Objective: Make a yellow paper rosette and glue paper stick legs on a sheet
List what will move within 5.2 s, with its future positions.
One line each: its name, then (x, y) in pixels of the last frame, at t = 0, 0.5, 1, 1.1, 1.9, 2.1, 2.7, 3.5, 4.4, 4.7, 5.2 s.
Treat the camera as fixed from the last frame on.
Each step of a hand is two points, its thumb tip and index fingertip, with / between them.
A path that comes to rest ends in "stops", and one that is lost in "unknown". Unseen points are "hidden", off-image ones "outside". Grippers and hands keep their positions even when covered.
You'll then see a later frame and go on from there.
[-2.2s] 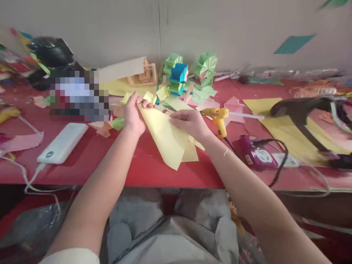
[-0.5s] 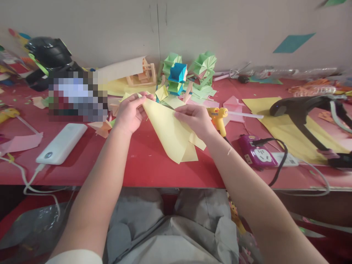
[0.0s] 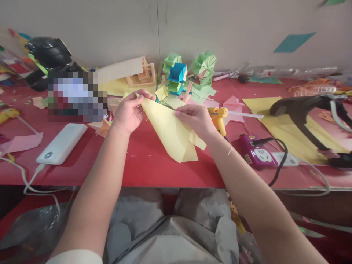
pale yellow paper sheet: (171, 130) (171, 129) (172, 129) (173, 129) (175, 132) (175, 133) (168, 129) (166, 128) (166, 126) (166, 126) (167, 123)
left hand: (145, 95)/(144, 93) (143, 92)/(143, 92) (145, 93)/(141, 94) (145, 93)/(139, 94) (149, 101)/(144, 101) (149, 100)/(143, 100) (170, 111)/(163, 106) stops

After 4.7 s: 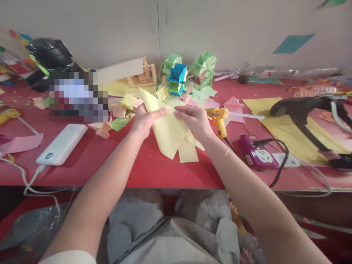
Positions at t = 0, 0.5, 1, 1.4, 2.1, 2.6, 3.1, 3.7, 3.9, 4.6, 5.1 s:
pale yellow paper sheet: (167, 126) (167, 124) (170, 111) (167, 112) (168, 119) (165, 122) (162, 126) (161, 133) (160, 133) (167, 114) (175, 103)
left hand: (169, 110)/(161, 105) (169, 111)/(163, 104) (163, 104)/(160, 109) (158, 102)/(156, 107) (162, 103)/(158, 104) (154, 99)/(151, 103) (149, 95)/(147, 99) (142, 91)/(141, 97) (137, 87)/(138, 97) (158, 100)/(153, 111) (166, 108)/(162, 111)
right hand: (174, 113)/(174, 109) (177, 112)/(178, 113) (184, 105)/(183, 107) (182, 107)/(182, 108) (179, 110)/(179, 111) (176, 112)/(177, 113) (174, 115)/(174, 116) (169, 119)/(171, 120) (169, 120)/(170, 121) (182, 107)/(182, 108) (191, 99)/(191, 101)

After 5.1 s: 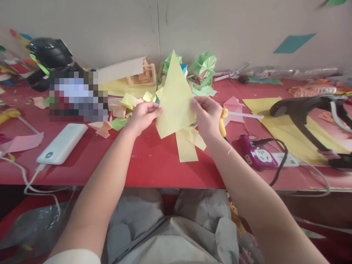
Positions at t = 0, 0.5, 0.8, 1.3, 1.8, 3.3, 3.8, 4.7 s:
pale yellow paper sheet: (175, 103) (175, 101) (172, 115) (163, 132) (164, 138) (157, 133) (162, 119) (156, 98)
left hand: (166, 108)/(162, 111) (158, 107)/(157, 109) (155, 111)/(156, 113) (153, 118)/(155, 119) (166, 121)/(169, 124) (162, 119)/(165, 120) (137, 109)/(138, 109) (155, 100)/(148, 90)
right hand: (191, 99)/(190, 101) (190, 101)/(189, 102) (180, 109)/(181, 105) (178, 114)/(178, 112) (172, 124)/(170, 127) (173, 122)/(169, 128) (187, 111)/(183, 117) (168, 116)/(170, 102)

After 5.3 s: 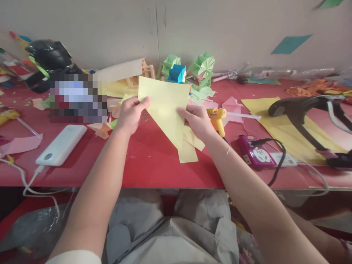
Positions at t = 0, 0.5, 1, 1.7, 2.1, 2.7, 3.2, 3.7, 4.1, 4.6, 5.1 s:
pale yellow paper sheet: (167, 105) (168, 118) (171, 127) (167, 129) (166, 131) (167, 122) (175, 128) (177, 130) (178, 129) (179, 128) (181, 122)
left hand: (152, 97)/(150, 101) (152, 108)/(150, 104) (162, 119)/(158, 125) (165, 122)/(166, 116) (169, 122)/(169, 116) (163, 107)/(159, 106) (173, 113)/(171, 111) (174, 112)/(172, 112) (175, 112)/(173, 113) (173, 112)/(172, 110) (167, 107)/(165, 107)
right hand: (176, 107)/(178, 115) (179, 107)/(175, 104) (180, 117)/(175, 117) (172, 115)/(171, 118) (170, 122)/(173, 122) (180, 103)/(179, 104) (173, 112)/(174, 111) (173, 111)/(174, 112) (172, 111)/(174, 112) (174, 110)/(175, 111) (180, 105)/(181, 107)

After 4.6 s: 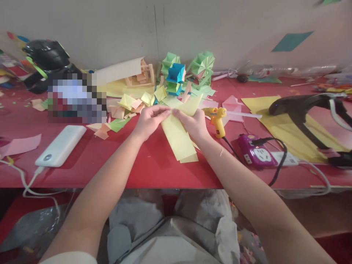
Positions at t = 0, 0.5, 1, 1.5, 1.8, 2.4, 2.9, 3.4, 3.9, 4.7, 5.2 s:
pale yellow paper sheet: (179, 128) (180, 122) (177, 120) (177, 118) (179, 115) (185, 109) (188, 104) (168, 117) (171, 134) (164, 137) (154, 130)
left hand: (173, 111)/(171, 110) (167, 107)/(164, 107) (167, 106)/(164, 109) (169, 107)/(166, 111) (174, 109)/(171, 115) (179, 115)/(175, 122) (174, 116)/(171, 121) (151, 117)/(149, 120) (157, 122)/(157, 126) (155, 121)/(155, 123) (143, 117)/(143, 118)
right hand: (174, 109)/(175, 111) (180, 105)/(181, 107) (178, 105)/(180, 106) (180, 103)/(182, 105) (184, 100)/(185, 104) (192, 95)/(192, 96) (200, 91)/(198, 92) (185, 99)/(179, 100) (173, 120)/(174, 123) (176, 128)/(176, 130) (179, 125)/(181, 128)

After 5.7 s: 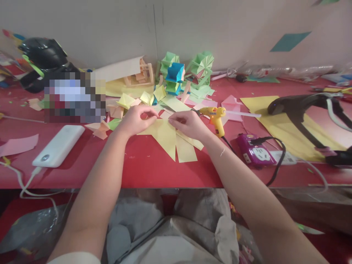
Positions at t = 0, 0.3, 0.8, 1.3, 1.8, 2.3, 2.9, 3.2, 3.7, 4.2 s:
pale yellow paper sheet: (163, 133) (166, 134) (169, 124) (166, 122) (173, 137) (160, 127) (165, 116) (167, 124) (164, 119) (163, 132)
left hand: (157, 118)/(159, 119) (160, 121)/(159, 122) (143, 117)/(141, 118) (149, 107)/(149, 107) (168, 120)/(167, 117) (150, 109)/(148, 108) (149, 108)/(148, 107) (151, 100)/(153, 107) (159, 117)/(153, 102) (162, 122)/(165, 112)
right hand: (170, 121)/(169, 125) (171, 120)/(168, 125) (180, 113)/(178, 116) (177, 111)/(176, 115) (171, 123)/(172, 126) (179, 118)/(179, 123) (173, 121)/(170, 111) (169, 118)/(171, 121) (174, 114)/(176, 114) (172, 116)/(173, 111)

